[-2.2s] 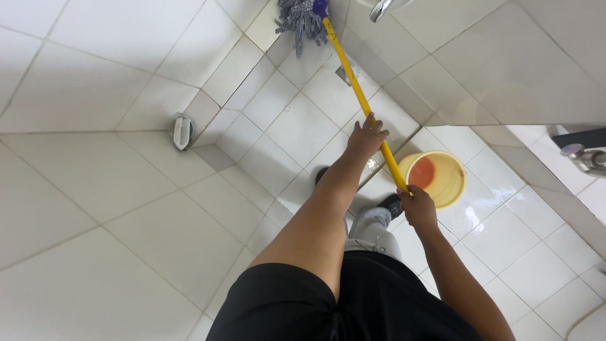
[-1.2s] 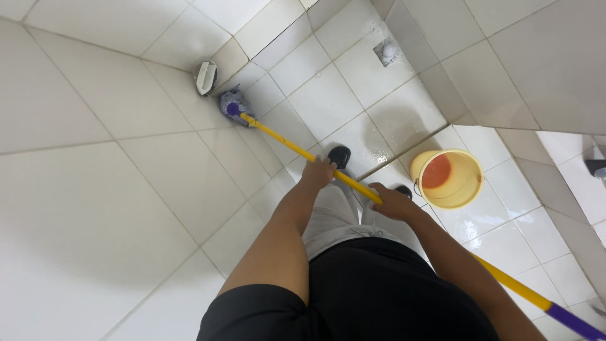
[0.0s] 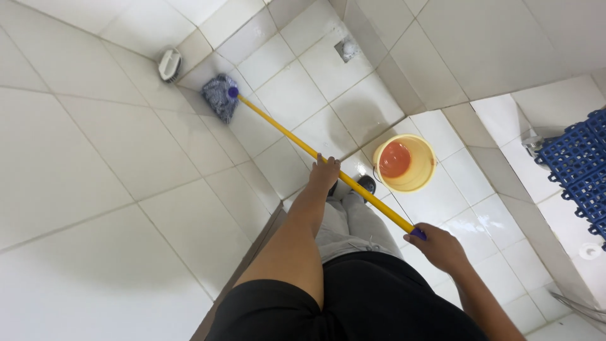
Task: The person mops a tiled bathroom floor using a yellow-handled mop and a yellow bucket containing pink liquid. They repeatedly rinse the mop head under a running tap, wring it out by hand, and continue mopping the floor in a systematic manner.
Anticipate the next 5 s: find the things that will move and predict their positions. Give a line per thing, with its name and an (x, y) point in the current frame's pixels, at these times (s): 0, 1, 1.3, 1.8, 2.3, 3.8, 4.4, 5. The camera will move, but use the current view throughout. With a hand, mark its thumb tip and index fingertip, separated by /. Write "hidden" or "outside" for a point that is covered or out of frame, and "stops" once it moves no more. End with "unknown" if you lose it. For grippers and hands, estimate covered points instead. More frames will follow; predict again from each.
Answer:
yellow-handled string mop: (303, 145) (344, 142) (310, 171) (367, 200) (392, 202) (430, 314) (432, 303) (392, 325)
left hand: (334, 170)/(336, 161) (377, 177)/(381, 168) (341, 189)/(341, 180) (394, 224)/(395, 213) (420, 236)/(422, 229) (462, 340)/(465, 328) (454, 325)/(461, 315) (413, 327)/(416, 315)
right hand: (405, 237)/(415, 236) (439, 280)/(451, 274) (414, 278)/(424, 269) outside/(481, 338) outside outside outside outside

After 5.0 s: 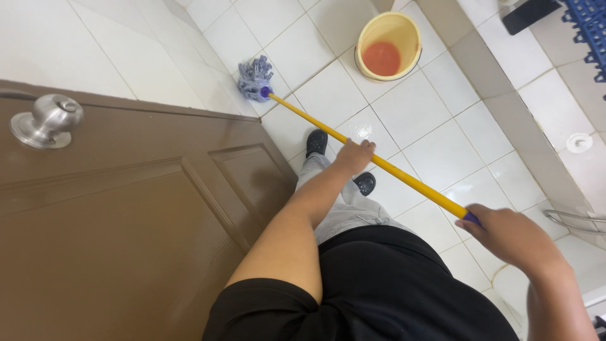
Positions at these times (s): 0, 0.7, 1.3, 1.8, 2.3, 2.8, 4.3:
yellow-handled string mop: (336, 135) (371, 124) (375, 139) (356, 86) (341, 107) (318, 160) (331, 124)
left hand: (367, 155)/(371, 146) (392, 162)/(402, 160) (383, 183)/(390, 184) (369, 134)/(378, 131) (370, 148)/(378, 146) (353, 177)/(357, 172) (344, 154)/(349, 146)
right hand: (457, 223)/(472, 224) (444, 266)/(452, 265) (407, 302)/(412, 289) (383, 225)/(391, 228) (424, 248)/(439, 247) (433, 253)/(443, 251) (386, 246)/(396, 244)

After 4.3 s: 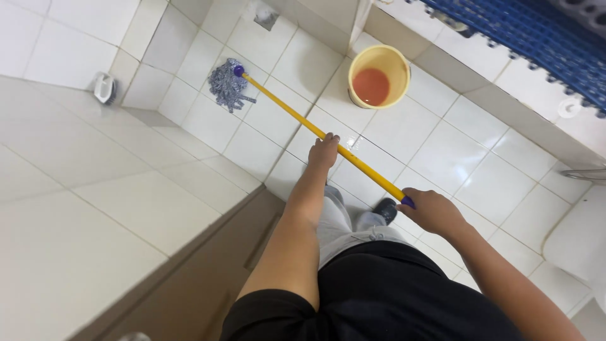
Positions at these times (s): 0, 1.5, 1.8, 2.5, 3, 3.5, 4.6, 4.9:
yellow-handled string mop: (308, 124) (330, 130) (296, 104) (298, 81) (252, 51) (201, 23) (189, 2) (195, 4)
left hand: (334, 149)/(336, 140) (317, 133)/(314, 119) (339, 136)/(336, 126) (158, 4)/(176, 27) outside outside outside outside
right hand: (396, 209)/(407, 205) (420, 177)/(428, 170) (357, 148)/(374, 136) (394, 141)/(404, 141) (352, 134)/(364, 135) outside outside outside

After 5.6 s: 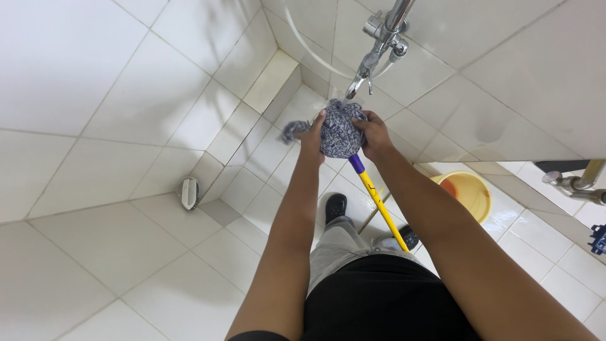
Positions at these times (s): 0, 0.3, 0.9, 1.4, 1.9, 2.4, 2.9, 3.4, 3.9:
yellow-handled string mop: (364, 177) (364, 177) (366, 177) (363, 177) (363, 179) (374, 177) (368, 173) (373, 169) (374, 169)
left hand: (322, 112)/(311, 124) (334, 110)/(326, 107) (327, 99)/(331, 103) (327, 105)/(325, 100) (326, 104)/(325, 101) (357, 105)/(351, 84) (324, 92)/(322, 94) (335, 105)/(317, 94) (346, 108)/(334, 96)
right hand: (355, 118)/(357, 113) (356, 116)/(357, 106) (353, 107)/(350, 101) (347, 113)/(346, 95) (347, 112)/(344, 104) (364, 105)/(359, 97) (334, 119)/(350, 93) (357, 99)/(354, 94) (350, 104)/(351, 95)

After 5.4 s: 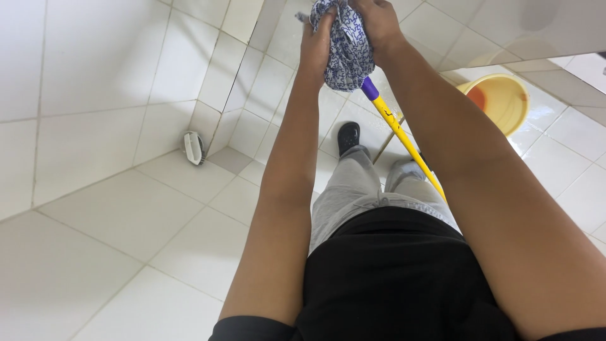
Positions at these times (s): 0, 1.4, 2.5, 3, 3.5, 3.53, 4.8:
yellow-handled string mop: (381, 106) (388, 95) (390, 87) (343, 28) (341, 32) (341, 32) (354, 78)
left hand: (330, 12)/(330, 10) (321, 2)/outside (307, 18)/(333, 11) (310, 20)/(327, 18) (311, 19)/(322, 20) (310, 16)/(314, 22) (316, 11)/(315, 15)
right hand: outside/(345, 4) (330, 7)/outside outside (337, 3)/outside outside/(368, 5) outside/(369, 5) (355, 20)/(339, 21)

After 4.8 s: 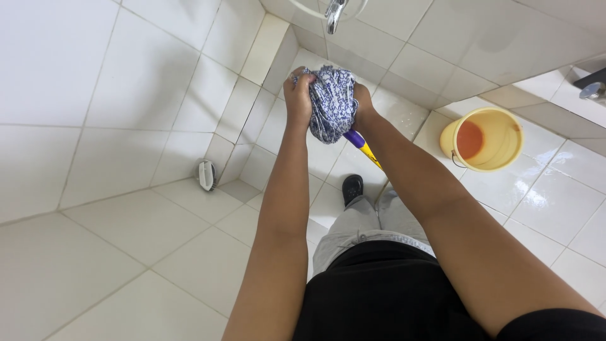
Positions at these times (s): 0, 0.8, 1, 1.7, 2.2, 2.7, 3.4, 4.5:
yellow-handled string mop: (346, 128) (338, 125) (338, 125) (373, 155) (478, 216) (512, 248) (511, 271) (519, 273)
left hand: (310, 75)/(309, 77) (300, 83)/(291, 89) (294, 87)/(289, 90) (283, 98)/(300, 93) (366, 127)/(345, 114) (424, 192)/(432, 178) (412, 217)/(413, 207) (471, 271)/(484, 242)
right hand: (345, 80)/(331, 82) (309, 64)/(320, 75) (323, 61)/(328, 75) (383, 173)/(388, 172) (420, 177)/(428, 185) (449, 215)/(453, 201) (557, 311)/(577, 292) (582, 308)/(603, 320)

